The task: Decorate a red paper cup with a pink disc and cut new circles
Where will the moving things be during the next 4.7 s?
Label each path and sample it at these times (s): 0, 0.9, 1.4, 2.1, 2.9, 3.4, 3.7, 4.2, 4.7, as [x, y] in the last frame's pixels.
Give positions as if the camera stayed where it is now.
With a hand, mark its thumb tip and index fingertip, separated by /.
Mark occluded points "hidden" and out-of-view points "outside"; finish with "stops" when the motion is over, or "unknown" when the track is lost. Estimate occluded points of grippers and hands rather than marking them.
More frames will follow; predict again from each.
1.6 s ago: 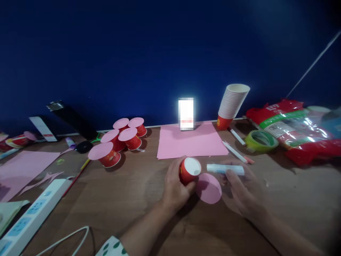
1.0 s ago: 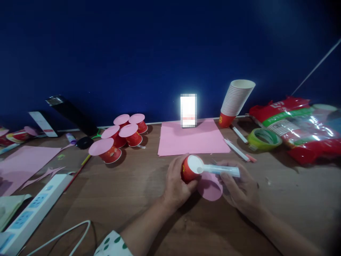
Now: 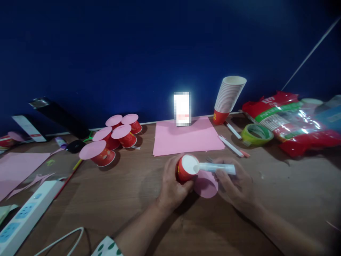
right hand: [214, 171]/[214, 165] [219, 171]/[217, 166] [215, 167]/[215, 161] [211, 172]/[209, 168] [215, 168]/[213, 163] [216, 169]/[213, 167] [217, 172]/[215, 169] [218, 167]/[217, 166] [219, 164]/[217, 163]

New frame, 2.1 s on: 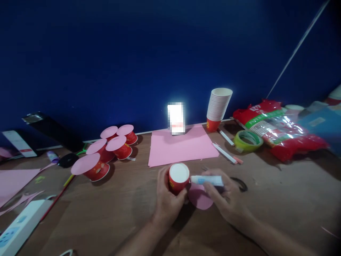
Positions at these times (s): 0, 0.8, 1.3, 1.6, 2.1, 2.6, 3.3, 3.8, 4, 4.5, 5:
red paper cup: [178, 178] [181, 180] [182, 181] [182, 181] [182, 181] [183, 181] [184, 181] [184, 182] [184, 182] [181, 180] [181, 178]
white glue stick: [207, 181] [209, 176] [210, 178] [213, 180] [217, 175] [214, 174] [215, 178] [217, 181] [218, 181] [217, 182] [216, 176]
left hand: [184, 183]/[174, 167] [184, 187]/[174, 167] [186, 190]/[176, 168] unknown
right hand: [205, 182]/[203, 178] [208, 177]/[206, 172] [209, 178]/[206, 176] [210, 182]/[208, 179] [211, 177]/[210, 175] [211, 173]/[210, 173] [210, 181]/[208, 177] [212, 186]/[208, 181] [212, 187]/[208, 183] [211, 187]/[207, 182] [210, 181]/[207, 174]

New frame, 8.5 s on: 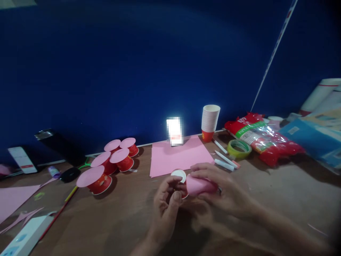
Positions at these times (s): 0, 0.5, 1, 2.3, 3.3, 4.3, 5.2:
red paper cup: [180, 183] [180, 183] [180, 193] [181, 196] stops
pink paper disc: [199, 185] [171, 172] [177, 176] [178, 180] [179, 183] stops
left hand: [179, 190]/[179, 179] [163, 171]/[156, 165] [170, 175]/[161, 168] [171, 177]/[163, 174] [172, 184]/[166, 175] [177, 183]/[170, 175] [180, 187]/[178, 182]
right hand: [201, 193]/[192, 175] [190, 179]/[188, 160] [185, 197]/[182, 176] [182, 173]/[189, 180] [183, 178]/[189, 181] stops

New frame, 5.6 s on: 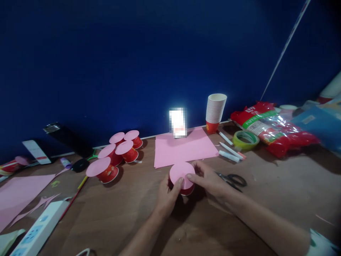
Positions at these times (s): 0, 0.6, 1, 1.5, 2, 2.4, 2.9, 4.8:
red paper cup: [185, 187] [185, 187] [185, 187] [185, 187] [185, 187] [185, 187] [185, 187] [185, 179]
pink paper disc: [182, 175] [183, 175] [183, 175] [183, 175] [182, 175] [182, 175] [183, 174] [186, 167]
left hand: [183, 177]/[182, 171] [183, 177]/[182, 171] [183, 177]/[182, 172] [184, 179]/[182, 172] [185, 179]/[183, 173] [184, 179]/[183, 172] [185, 180]/[182, 172] [161, 173]/[169, 177]
right hand: [186, 175]/[190, 171] [187, 177]/[190, 171] [186, 181]/[188, 169] [188, 177]/[190, 169] [189, 174]/[190, 168] [190, 174]/[190, 169] [188, 177]/[189, 169] [188, 182]/[189, 164]

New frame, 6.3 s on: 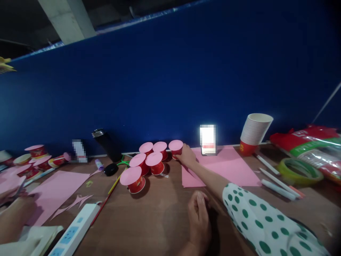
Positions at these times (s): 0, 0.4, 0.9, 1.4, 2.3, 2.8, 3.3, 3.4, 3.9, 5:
right hand: [174, 155]/[181, 147] [174, 155]/[181, 148] [176, 158]/[184, 146] [188, 162]/[189, 156] [180, 163]/[180, 158] [189, 176]/[186, 167] [270, 167]/[263, 160] [286, 166]/[279, 159] [287, 169]/[283, 166] [288, 168]/[282, 166]

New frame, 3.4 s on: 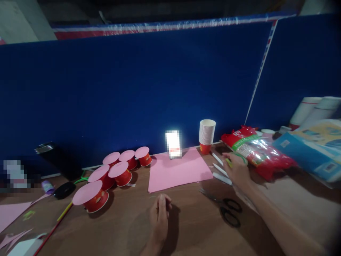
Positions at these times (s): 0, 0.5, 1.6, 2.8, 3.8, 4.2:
left hand: [164, 195]/[170, 204] [168, 195]/[168, 193] [162, 196]/[170, 203] [163, 196]/[172, 203] [171, 200]/[176, 207] [207, 209]/[209, 209]
right hand: [223, 159]/[221, 155] [226, 162]/[224, 160] [226, 161]/[223, 160] [237, 176]/[239, 177] [233, 170]/[231, 167] [229, 170]/[229, 170]

